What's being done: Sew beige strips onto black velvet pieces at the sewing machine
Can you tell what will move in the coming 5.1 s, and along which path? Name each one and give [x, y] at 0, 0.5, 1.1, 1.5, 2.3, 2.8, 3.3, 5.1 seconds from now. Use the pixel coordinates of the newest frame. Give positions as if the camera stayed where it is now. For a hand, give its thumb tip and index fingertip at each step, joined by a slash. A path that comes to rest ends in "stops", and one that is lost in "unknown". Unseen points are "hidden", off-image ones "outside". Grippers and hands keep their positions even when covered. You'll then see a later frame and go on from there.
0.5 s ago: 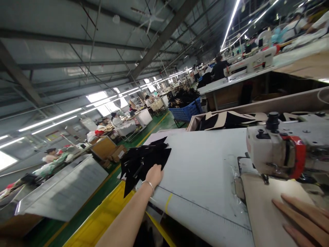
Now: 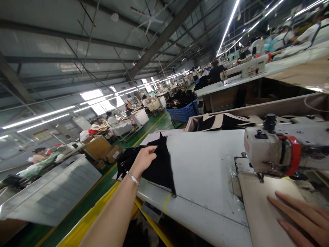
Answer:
beige fabric panel: hidden [276, 232] outside outside outside outside outside [297, 218]
black velvet piece with zipper: [158, 165] [178, 189] [220, 219] [231, 226] [250, 240] [254, 240] [252, 238] [237, 190]
left hand: [155, 158]/[162, 151] [196, 166]/[195, 177] [233, 175]/[234, 174] [250, 181]/[251, 183] [251, 181]/[253, 181] [259, 191]/[265, 190] [256, 192]/[266, 191] outside/[294, 244]

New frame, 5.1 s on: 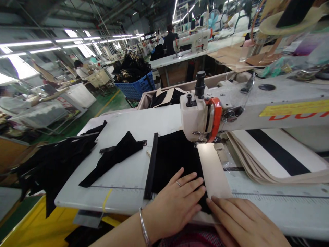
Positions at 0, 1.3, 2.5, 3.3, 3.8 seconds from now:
beige fabric panel: [212, 172] [212, 170] [205, 150] [199, 147] [200, 147]
black velvet piece with zipper: [176, 163] [176, 163] [172, 139] [170, 126] [169, 126]
left hand: [201, 209]/[208, 193] [197, 212]/[207, 212] [195, 172]/[201, 169] [190, 152]/[195, 149] [188, 151]/[194, 150]
right hand: [223, 225]/[210, 206] [233, 228]/[214, 208] [211, 183]/[202, 168] [203, 161]/[200, 150] [203, 161]/[199, 151]

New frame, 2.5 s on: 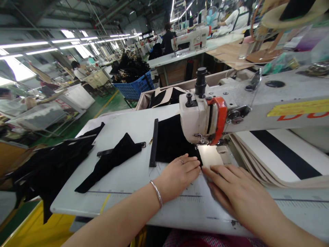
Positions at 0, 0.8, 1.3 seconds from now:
beige fabric panel: [207, 151] [200, 148] [202, 148]
black velvet piece with zipper: [172, 141] [169, 126] [169, 126]
left hand: [196, 175]/[203, 171] [191, 154]/[196, 151] [189, 152]/[195, 152]
right hand: [213, 186]/[204, 170] [204, 163]/[201, 151] [204, 163]/[200, 152]

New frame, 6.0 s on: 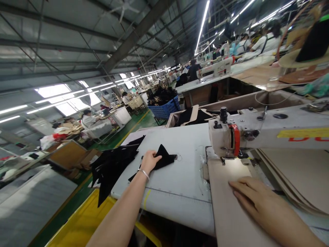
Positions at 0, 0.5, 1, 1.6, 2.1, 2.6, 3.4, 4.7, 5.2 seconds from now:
black velvet piece with zipper: [158, 160] [148, 157] [196, 188] [216, 212] [214, 210] [214, 209] [214, 210] [218, 218] [214, 200]
beige panel with black stripe: [236, 206] [235, 204] [240, 216] [256, 227] [254, 221] [252, 219] [254, 224] [258, 221] [252, 204]
left hand: [160, 154]/[157, 153] [144, 137]/[149, 138] [184, 156]/[181, 151] [221, 167]/[221, 167] [219, 167]/[216, 166] [221, 168]/[222, 167] [223, 188]/[228, 177] [236, 215]/[241, 197] [232, 196]/[235, 182]
right hand: [238, 197]/[232, 187] [238, 195]/[231, 184] [235, 189]/[225, 173] [234, 183]/[228, 168] [232, 183]/[227, 168] [231, 184]/[227, 169] [236, 194]/[230, 179] unknown

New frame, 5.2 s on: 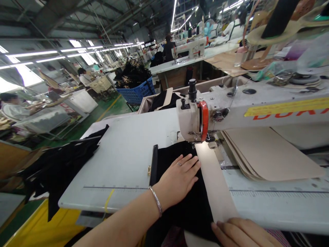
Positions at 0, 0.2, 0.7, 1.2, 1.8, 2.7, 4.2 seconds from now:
black velvet piece with zipper: [182, 187] [180, 176] [176, 156] [175, 152] [171, 136] [170, 127] hidden
beige panel with black stripe: [215, 184] [213, 178] [208, 162] [206, 157] [203, 148] [199, 146] hidden
left hand: [198, 179]/[202, 165] [200, 183]/[203, 170] [200, 189]/[204, 179] [196, 191]/[203, 184] [192, 164]/[197, 162] [189, 153]/[194, 150] [174, 153]/[177, 142]

